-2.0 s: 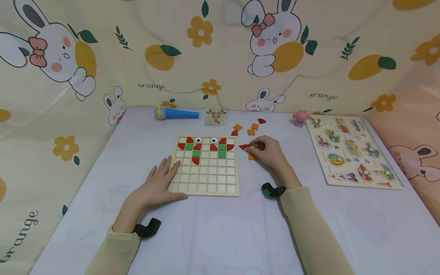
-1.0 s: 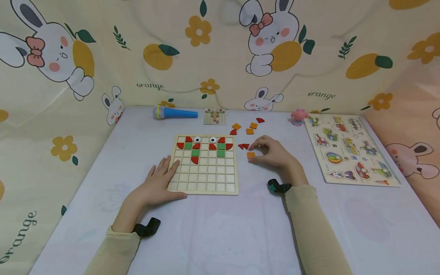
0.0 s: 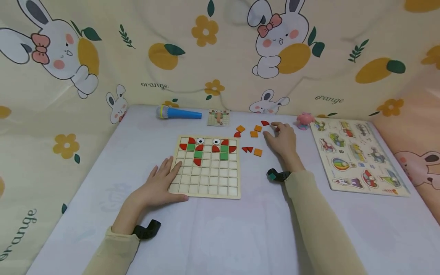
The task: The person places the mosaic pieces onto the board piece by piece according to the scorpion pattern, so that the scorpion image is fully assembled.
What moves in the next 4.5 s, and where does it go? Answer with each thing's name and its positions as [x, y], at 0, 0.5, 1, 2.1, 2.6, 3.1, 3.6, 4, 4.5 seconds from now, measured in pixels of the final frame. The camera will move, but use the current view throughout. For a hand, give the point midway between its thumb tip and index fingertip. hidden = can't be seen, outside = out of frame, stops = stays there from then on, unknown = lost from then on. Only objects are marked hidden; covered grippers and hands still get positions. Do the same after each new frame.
red quarter-circle mosaic piece: [265, 123] [265, 122] [267, 131] [267, 140] [267, 139] [267, 137] [225, 155] [223, 164] [223, 163]
right hand: [272, 128] [270, 123] [271, 132] [274, 140] [273, 140] [273, 139] [232, 155] [228, 166] [227, 165]

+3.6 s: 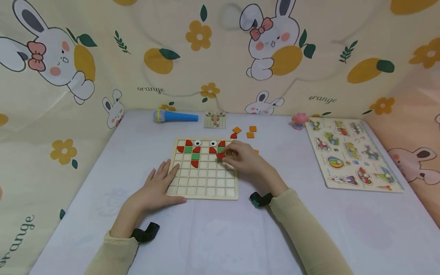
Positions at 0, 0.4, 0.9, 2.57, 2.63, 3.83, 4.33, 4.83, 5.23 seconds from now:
red quarter-circle mosaic piece: [221, 156] [219, 165] stops
right hand: [229, 156] [225, 167] [224, 166] [226, 166] [226, 166] [262, 134] [260, 129] [261, 133] [259, 132]

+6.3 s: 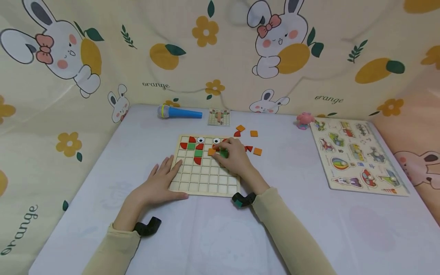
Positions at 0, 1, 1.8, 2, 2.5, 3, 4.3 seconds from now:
orange square mosaic piece: [212, 152] [223, 138] [260, 136] stops
green square mosaic piece: [224, 155] [224, 155] [224, 155] [224, 155] [224, 155] [224, 155] [228, 144]
right hand: [217, 152] [229, 139] [266, 138] [267, 138] [242, 143] [231, 156] [234, 143]

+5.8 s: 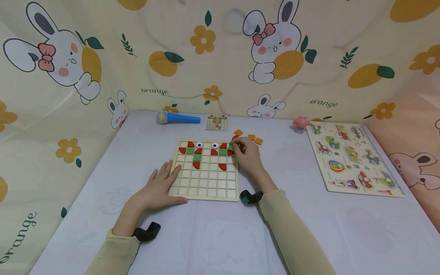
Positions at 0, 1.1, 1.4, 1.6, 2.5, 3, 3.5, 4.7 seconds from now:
red quarter-circle mosaic piece: [235, 137] [235, 137] [235, 137] [235, 137] [235, 137] [235, 137] [235, 137] [240, 147]
green square mosaic piece: [232, 147] [215, 158] stops
right hand: [236, 144] [219, 159] [218, 160] [217, 160] [256, 146] [251, 151] [254, 150] [248, 146]

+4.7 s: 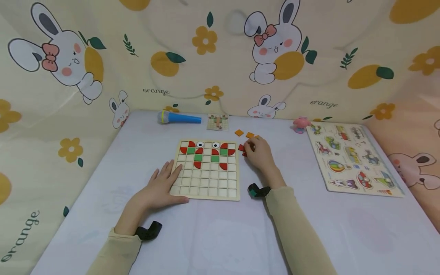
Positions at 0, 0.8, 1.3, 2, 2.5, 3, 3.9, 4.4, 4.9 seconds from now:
red quarter-circle mosaic piece: [241, 147] [242, 149] [237, 147] [214, 165] stops
orange square mosaic piece: [257, 155] [257, 155] [257, 155] [257, 155] [257, 155] [257, 155] [257, 155] [235, 153] [213, 151]
right hand: [249, 146] [245, 149] [238, 147] [217, 166] [217, 165] [219, 162] [260, 154] [238, 153] [214, 151]

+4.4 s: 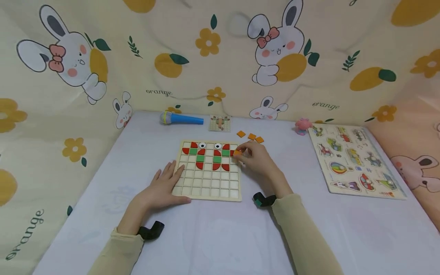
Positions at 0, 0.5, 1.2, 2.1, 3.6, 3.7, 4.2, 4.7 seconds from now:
orange square mosaic piece: [237, 154] [215, 152] [210, 153] stops
right hand: [240, 153] [216, 152] [213, 153] [256, 140] [260, 143] [261, 142] [266, 141] [263, 138]

